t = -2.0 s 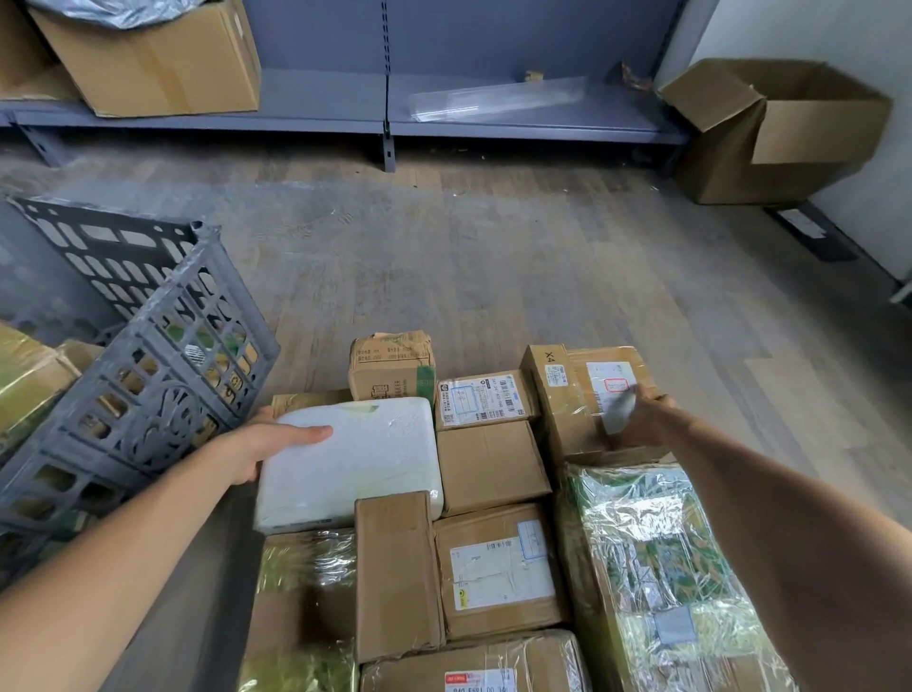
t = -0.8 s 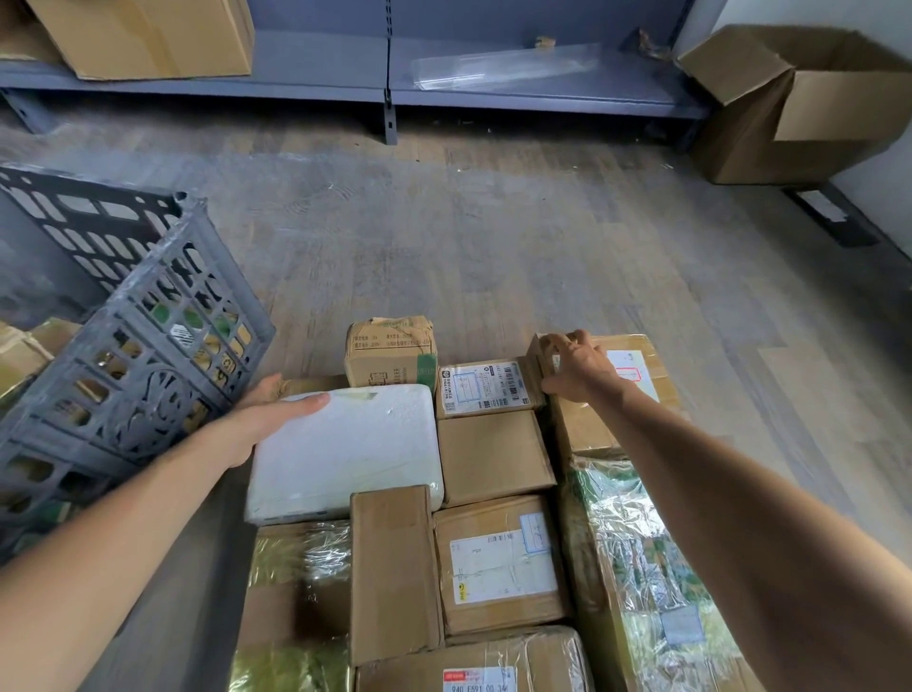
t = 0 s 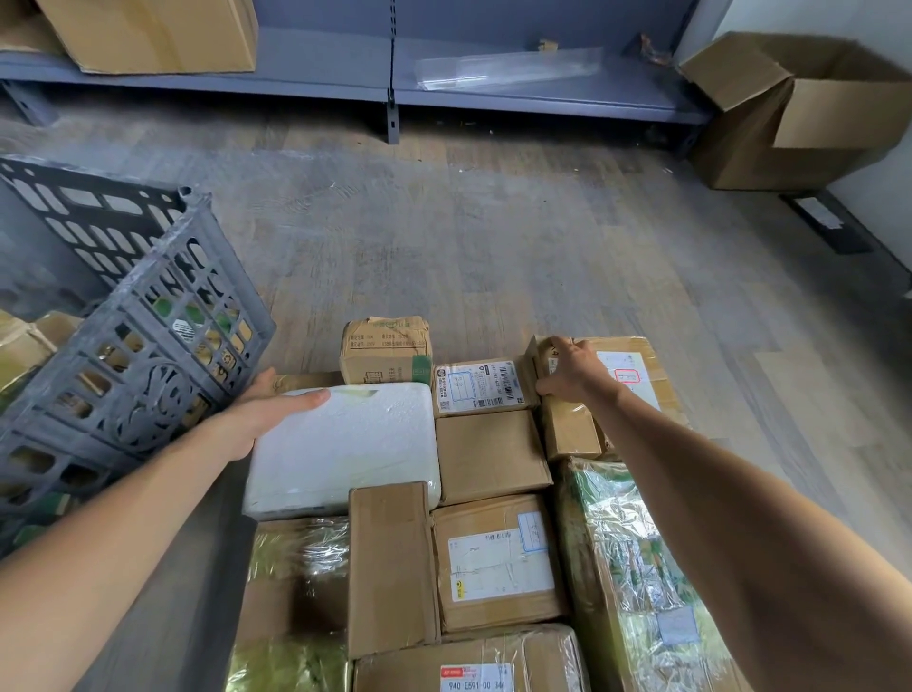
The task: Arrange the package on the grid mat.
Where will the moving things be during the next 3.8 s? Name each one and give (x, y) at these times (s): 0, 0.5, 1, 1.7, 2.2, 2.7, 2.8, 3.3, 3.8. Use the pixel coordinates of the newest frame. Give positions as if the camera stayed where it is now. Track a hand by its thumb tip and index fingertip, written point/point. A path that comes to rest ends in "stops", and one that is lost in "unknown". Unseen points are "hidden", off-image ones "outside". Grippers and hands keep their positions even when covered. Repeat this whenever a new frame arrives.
cardboard box with red-stamped label: (627, 381) (627, 381) (627, 381) (654, 386) (674, 392) (667, 392) (664, 393) (651, 394) (642, 395)
left hand: (327, 398)/(273, 369) (328, 398)/(272, 368) (322, 382)/(272, 373) (563, 334)/(547, 287) (622, 390)/(618, 336) (623, 400)/(617, 347) (621, 401)/(616, 345) (616, 404)/(613, 348) (616, 344)/(593, 313)
right hand: (538, 390)/(543, 348) (542, 397)/(551, 346) (578, 339)/(607, 325) (619, 382)/(653, 346) (604, 403)/(612, 357) (612, 414)/(621, 365) (614, 414)/(622, 365) (621, 405)/(648, 353) (700, 366)/(661, 398)

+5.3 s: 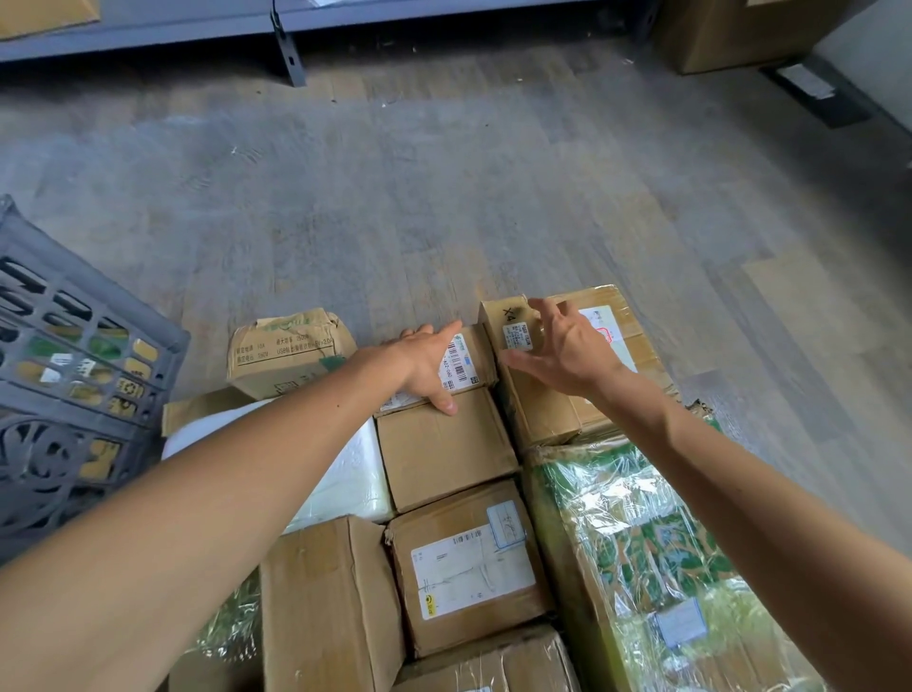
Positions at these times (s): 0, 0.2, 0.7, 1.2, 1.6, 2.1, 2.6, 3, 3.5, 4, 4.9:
left hand: (454, 411)/(457, 315) (450, 405)/(457, 313) (448, 403)/(457, 315) (448, 408)/(457, 315) (462, 401)/(458, 315) (471, 402)/(449, 315) (466, 401)/(450, 318) (467, 401)/(451, 319) (476, 353)/(460, 294) (170, 282)/(200, 308) (163, 429)/(181, 445)
right hand: (500, 355)/(533, 302) (494, 371)/(529, 306) (497, 349)/(534, 302) (505, 351)/(534, 319) (503, 363)/(529, 320) (431, 509)/(418, 483) (412, 496)/(406, 490) (411, 492)/(406, 482) (418, 455)/(429, 437) (412, 422)/(411, 395) (372, 438)/(385, 436)

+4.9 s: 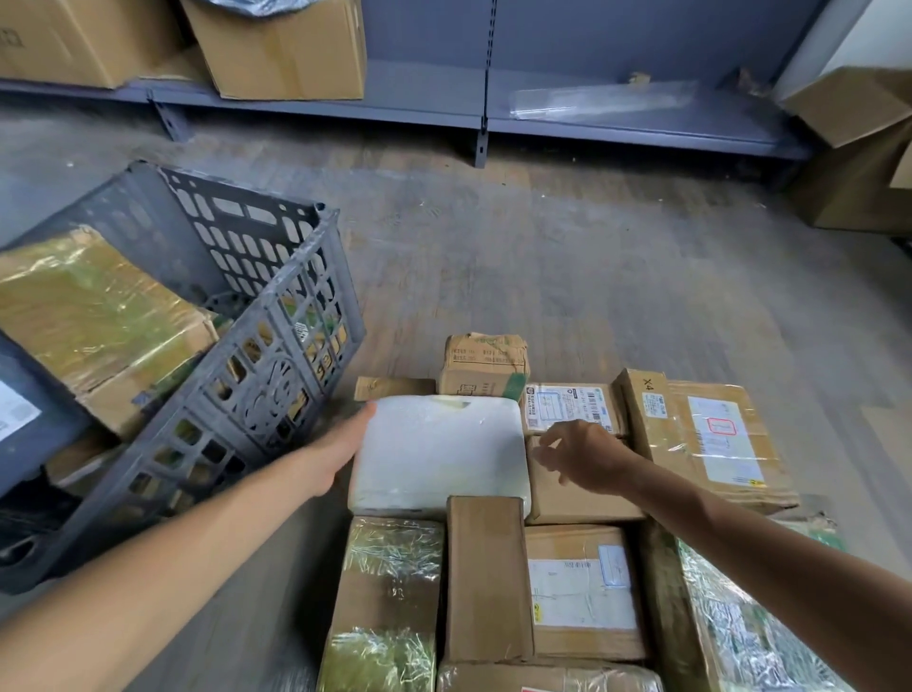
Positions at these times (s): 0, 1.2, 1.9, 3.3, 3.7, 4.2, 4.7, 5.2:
small cardboard box with green stripe: (483, 367) (483, 367) (483, 367) (543, 313) (541, 314) (499, 326) (498, 341) (490, 362)
small low brown cardboard box: (395, 387) (395, 387) (420, 386) (406, 384) stops
left hand: (372, 394)/(361, 412) (410, 369)/(389, 352) (415, 377)/(413, 388) (391, 380)/(370, 393) (394, 380)/(373, 391) (408, 378)/(380, 364) (401, 385)/(396, 377) (404, 386)/(394, 367)
right hand: (533, 448)/(538, 451) (578, 394)/(579, 357) (567, 417)/(569, 376) (571, 299)/(563, 255) (573, 302)/(567, 258) (531, 313)/(517, 270) (524, 326)/(507, 289) (507, 359)/(487, 320)

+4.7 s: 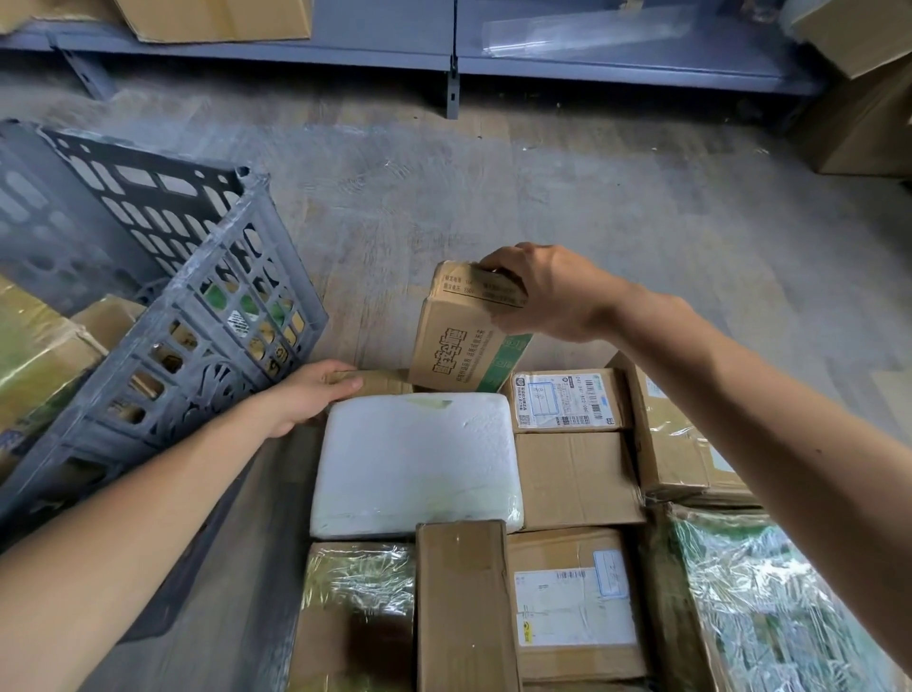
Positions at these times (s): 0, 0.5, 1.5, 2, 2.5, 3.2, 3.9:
small cardboard box with green stripe: (470, 330) (464, 352) stops
left hand: (364, 382)/(359, 371) (368, 382)/(357, 359) (350, 360)/(335, 384) (351, 370)/(349, 393) (350, 357)/(336, 387) (444, 279)/(406, 214) (228, 191)/(156, 80)
right hand: (499, 313)/(478, 267) (482, 351)/(457, 304) (506, 297)/(521, 299) (500, 301)/(505, 311) (531, 292)/(537, 297) (530, 251)/(569, 176) (229, 192)/(310, 83)

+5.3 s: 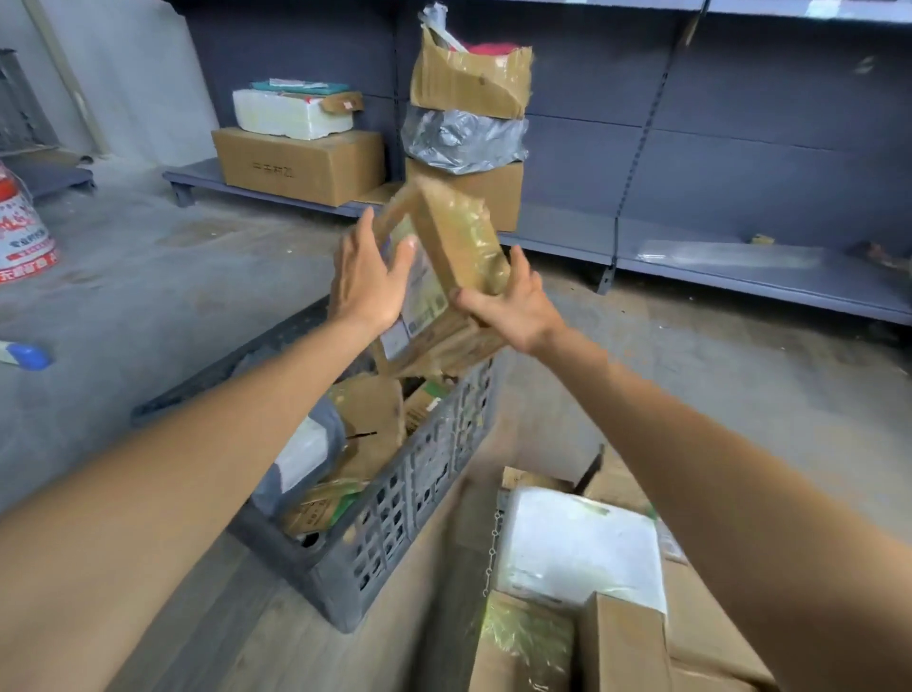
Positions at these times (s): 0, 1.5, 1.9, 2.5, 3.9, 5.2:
yellow-taped box with blue and white labels: (439, 278) outside outside (877, 429) outside outside
left hand: (409, 235)/(365, 206) outside outside (772, 362)/(779, 392) outside outside
right hand: (452, 295)/(515, 248) outside outside outside outside outside

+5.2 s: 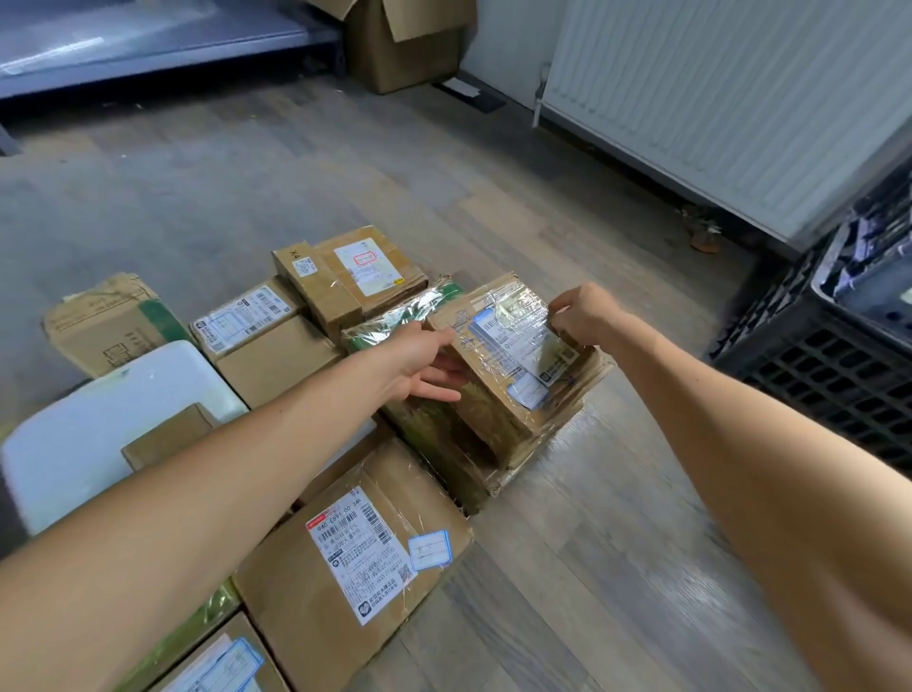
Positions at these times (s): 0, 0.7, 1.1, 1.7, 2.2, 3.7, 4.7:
yellow-taped box with blue and white labels: (516, 364) (464, 370) stops
flat cardboard box with black line: hidden hidden outside outside outside outside (319, 327)
left hand: (455, 338)/(439, 330) (383, 272)/(343, 250) (72, 272)/outside outside outside outside (231, 313)/(211, 274)
right hand: (561, 319)/(544, 310) (451, 263)/(464, 221) (80, 265)/(70, 175) outside outside outside/(11, 109) (356, 264)/(366, 254)

